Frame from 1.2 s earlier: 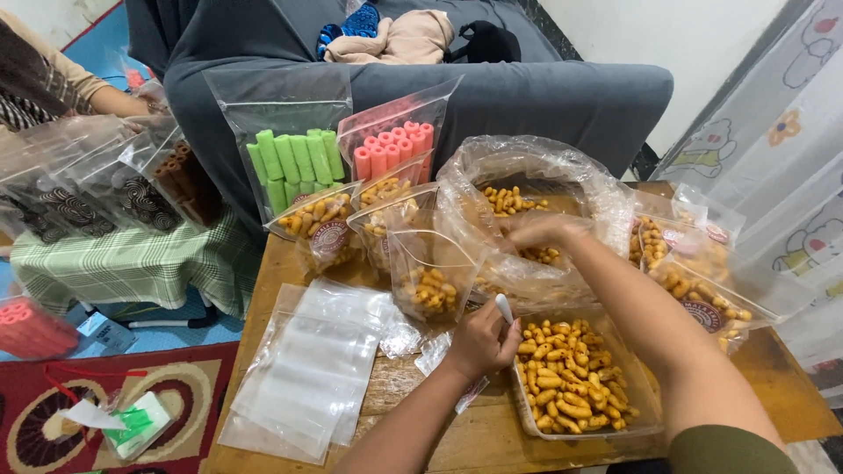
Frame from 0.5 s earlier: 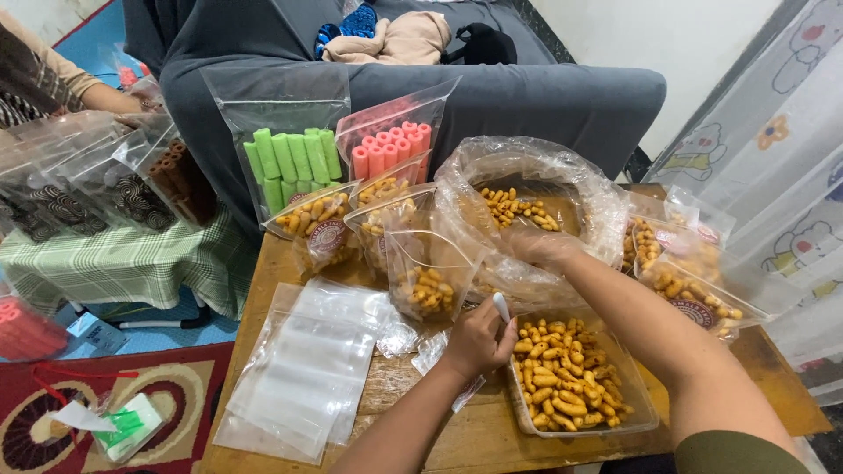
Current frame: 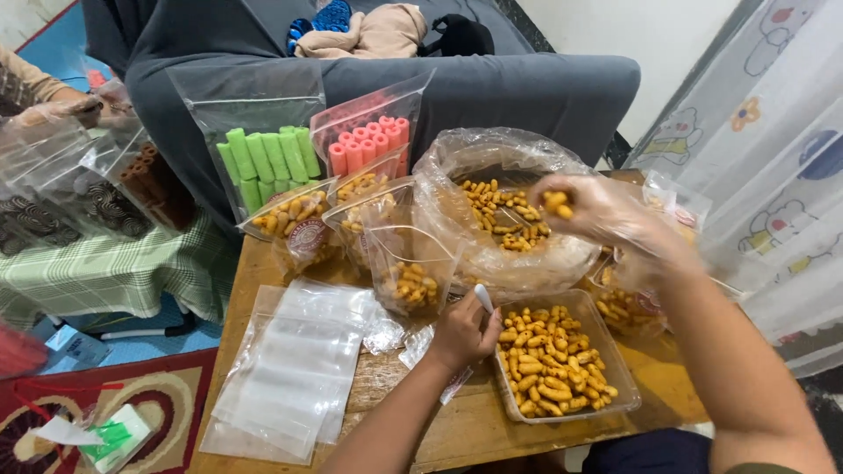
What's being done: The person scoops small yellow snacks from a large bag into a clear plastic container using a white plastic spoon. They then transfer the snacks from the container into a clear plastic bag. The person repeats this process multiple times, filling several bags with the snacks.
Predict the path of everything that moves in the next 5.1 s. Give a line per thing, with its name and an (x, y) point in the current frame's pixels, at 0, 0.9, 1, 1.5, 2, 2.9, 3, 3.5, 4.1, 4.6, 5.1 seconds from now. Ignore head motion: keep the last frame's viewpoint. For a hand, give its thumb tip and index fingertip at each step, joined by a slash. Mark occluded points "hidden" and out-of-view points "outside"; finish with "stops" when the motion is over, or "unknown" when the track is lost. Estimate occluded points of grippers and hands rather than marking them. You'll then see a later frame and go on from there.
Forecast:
white plastic spoon: (483, 298) (482, 297) (484, 298) (489, 292) (526, 303) (620, 294) (632, 305) (606, 351) (582, 353) (573, 340) (598, 298)
partly filled clear zip bag of yellow snacks: (411, 270) (411, 270) (411, 270) (411, 270) (411, 270) (407, 267) (406, 263) (404, 264) (465, 295) (464, 304) (476, 306)
handful of yellow snacks: (557, 204) (576, 332) hidden hidden hidden hidden hidden hidden hidden hidden hidden
left hand: (499, 315)/(493, 314) (498, 313)/(493, 312) (498, 313)/(494, 311) (504, 307)/(497, 307) (515, 315)/(511, 309) (450, 281)/(365, 257) (451, 284)/(366, 259) (449, 287)/(367, 262) (478, 327)/(440, 273) (455, 336)/(446, 277) (464, 341)/(453, 276)
right hand: (548, 230)/(527, 211) (584, 349)/(546, 324) (583, 351)/(546, 324) (595, 343)/(547, 325) (536, 313)/(528, 292) (627, 282)/(625, 277) (638, 282)/(642, 280) (630, 350)/(633, 344) (603, 355)/(597, 356) (605, 338)/(592, 334) (647, 306)/(628, 295)

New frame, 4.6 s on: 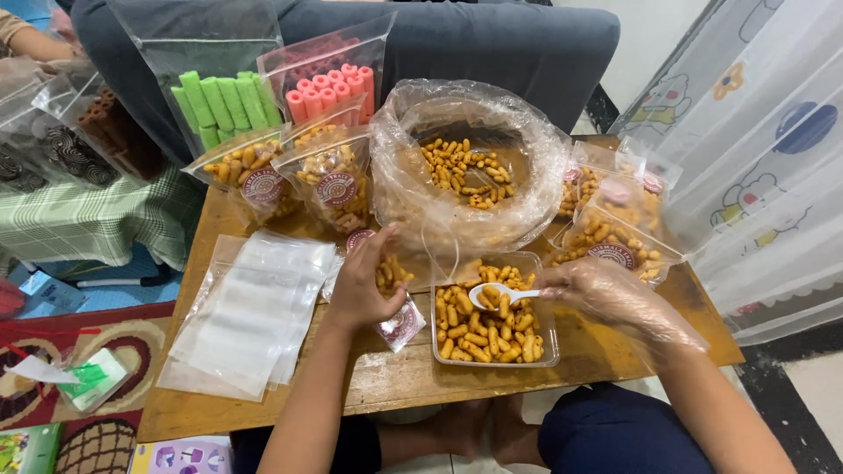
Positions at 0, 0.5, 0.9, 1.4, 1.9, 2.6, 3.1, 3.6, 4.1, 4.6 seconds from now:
white plastic spoon: (514, 295) (537, 255) (484, 231) (538, 298) (532, 298) (503, 296) (540, 286) (525, 234) (556, 232) (531, 286)
partly filled clear zip bag of yellow snacks: (419, 259) (430, 261) stops
left hand: (404, 289)/(396, 229) (412, 292)/(402, 229) (422, 295)/(403, 230) (429, 306)/(400, 229) stops
right hand: (542, 293)/(533, 290) (580, 262)/(566, 252) (551, 255)/(507, 232) (596, 304)/(598, 316) (579, 292)/(588, 313) (538, 297)/(498, 280) (577, 289)/(557, 274) (579, 252)/(542, 227) (596, 245)/(573, 231) (574, 295)/(558, 284)

